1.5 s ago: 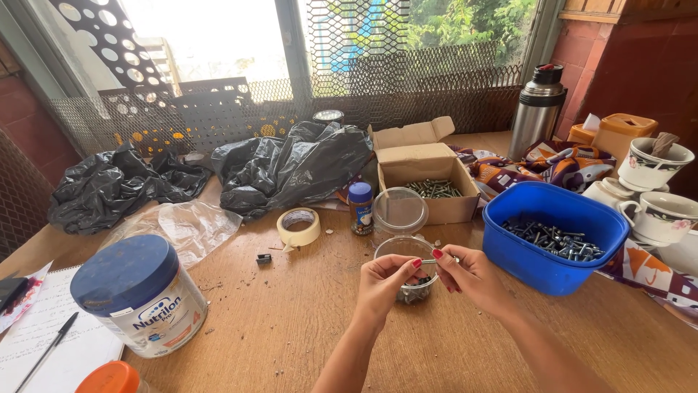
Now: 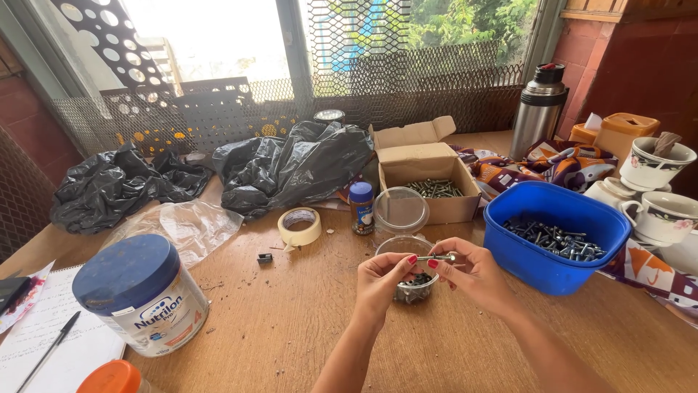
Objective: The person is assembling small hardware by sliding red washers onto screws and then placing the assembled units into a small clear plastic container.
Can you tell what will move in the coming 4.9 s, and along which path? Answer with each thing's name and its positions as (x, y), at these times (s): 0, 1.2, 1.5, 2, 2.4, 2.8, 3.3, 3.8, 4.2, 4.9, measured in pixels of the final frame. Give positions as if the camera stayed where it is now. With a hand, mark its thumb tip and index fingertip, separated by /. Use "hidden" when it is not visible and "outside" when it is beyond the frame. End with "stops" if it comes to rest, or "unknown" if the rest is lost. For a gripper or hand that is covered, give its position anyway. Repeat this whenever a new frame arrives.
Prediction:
metal hex-head screw: (435, 258) (415, 262) (414, 260) (417, 263) (419, 259) (421, 266) (419, 261) (418, 263) (418, 258) (423, 260)
left hand: (414, 259)/(417, 258) (429, 269)/(420, 254) stops
right hand: (430, 265)/(430, 257) (437, 249)/(441, 280) (433, 260)/(424, 262) (436, 249)/(442, 281) (436, 263)/(431, 253) (437, 248)/(449, 282) (436, 254)/(432, 268) (435, 252)/(437, 271) (440, 255)/(435, 257) (436, 268)/(434, 256)

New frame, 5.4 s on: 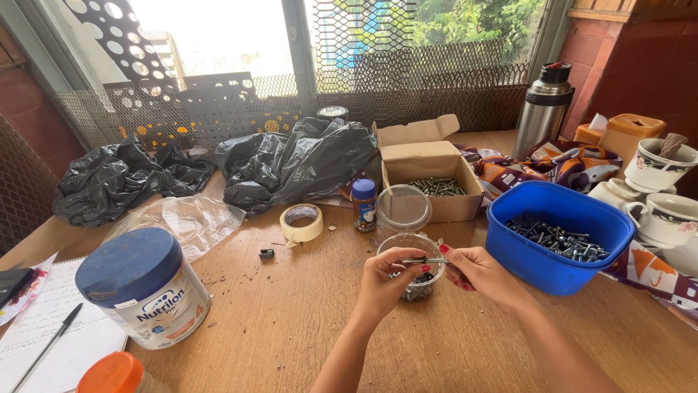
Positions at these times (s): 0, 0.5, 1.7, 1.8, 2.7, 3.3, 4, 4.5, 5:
right hand: (442, 243)/(452, 281) (446, 259)/(442, 257) (444, 240)/(445, 277) (446, 242)/(450, 274) (443, 240)/(451, 277) (442, 251)/(439, 245) (440, 256)/(440, 247) (443, 242)/(442, 270) (443, 246)/(432, 249)

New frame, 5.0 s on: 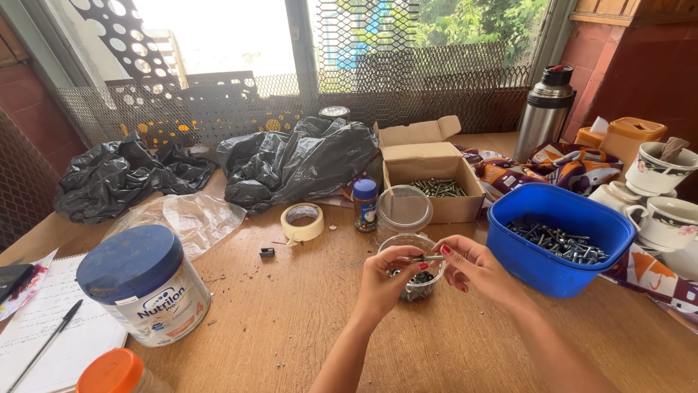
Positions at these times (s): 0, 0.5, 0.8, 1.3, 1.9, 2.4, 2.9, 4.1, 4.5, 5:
right hand: (445, 248)/(433, 250) (439, 249)/(439, 267) (441, 262)/(440, 257) (440, 252)/(441, 274) (444, 244)/(438, 287) (436, 261)/(437, 260) (441, 246)/(451, 286) (440, 253)/(436, 263) (436, 261)/(430, 261) (441, 252)/(442, 272)

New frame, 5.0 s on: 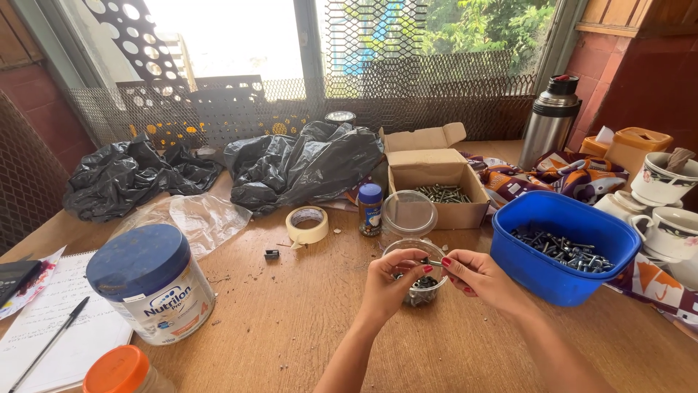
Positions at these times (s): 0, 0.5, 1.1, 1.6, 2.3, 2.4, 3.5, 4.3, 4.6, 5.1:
metal hex-head screw: (437, 263) (445, 258) (438, 266) (452, 235) (443, 191) (448, 189) hidden hidden hidden hidden
metal screw with washer: hidden hidden hidden hidden hidden hidden hidden hidden (536, 238) (431, 242)
left hand: (434, 270)/(430, 256) (430, 266)/(424, 253) (417, 259)/(416, 252) (416, 270)/(412, 257) (423, 273)/(420, 262) (424, 275)/(422, 263) (424, 275)/(422, 265) (427, 275)/(425, 265) (427, 275)/(424, 266) (419, 257)/(415, 252)
right hand: (444, 257)/(445, 277) (444, 263)/(446, 257) (443, 272)/(438, 265) (454, 253)/(452, 251) (451, 180)/(451, 181) (454, 184)/(455, 179) (523, 251)/(513, 239) (533, 249)/(523, 243) (528, 242)/(530, 237) (443, 247)/(441, 236)

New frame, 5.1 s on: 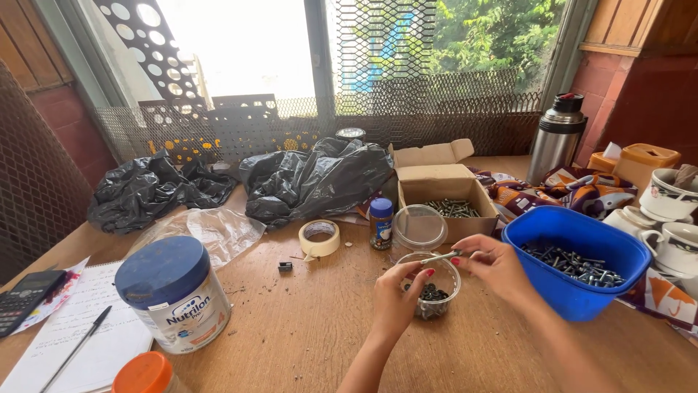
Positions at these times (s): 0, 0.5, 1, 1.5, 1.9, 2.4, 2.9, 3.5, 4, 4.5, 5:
metal screw with washer: (442, 257) (441, 270) (443, 269) (444, 270) (440, 272) (441, 267) (448, 277) (442, 274) (439, 267) (446, 276) (443, 269)
left hand: (430, 271)/(426, 266) (425, 270)/(431, 274) (424, 271)/(429, 273) (427, 272)/(431, 274) (428, 273)/(432, 274) (422, 270)/(428, 270) (434, 277)/(440, 279) (431, 274)/(435, 278) (424, 267)/(429, 273) (434, 274)/(439, 277) (427, 268)/(432, 273)
right hand: (453, 262)/(452, 250) (452, 266)/(450, 278) (450, 278)/(446, 269) (447, 278)/(445, 259) (450, 269)/(448, 280) (450, 278)/(446, 262) (455, 261)/(473, 298) (452, 267)/(447, 279) (447, 276)/(445, 254) (454, 260)/(456, 294) (450, 278)/(450, 263)

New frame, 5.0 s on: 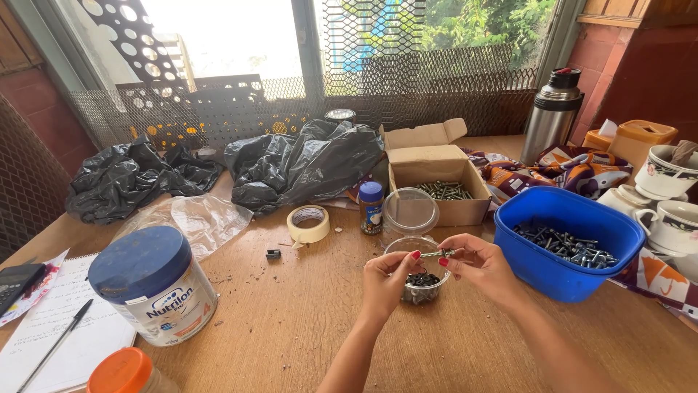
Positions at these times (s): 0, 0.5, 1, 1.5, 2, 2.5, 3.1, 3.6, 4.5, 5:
right hand: (443, 262)/(443, 247) (446, 249)/(441, 263) (445, 262)/(445, 249) (448, 254)/(442, 255) (442, 261)/(444, 251) (446, 250)/(443, 270) (442, 257)/(440, 263) (441, 267)/(442, 241) (444, 263)/(442, 247) (447, 248)/(444, 277)

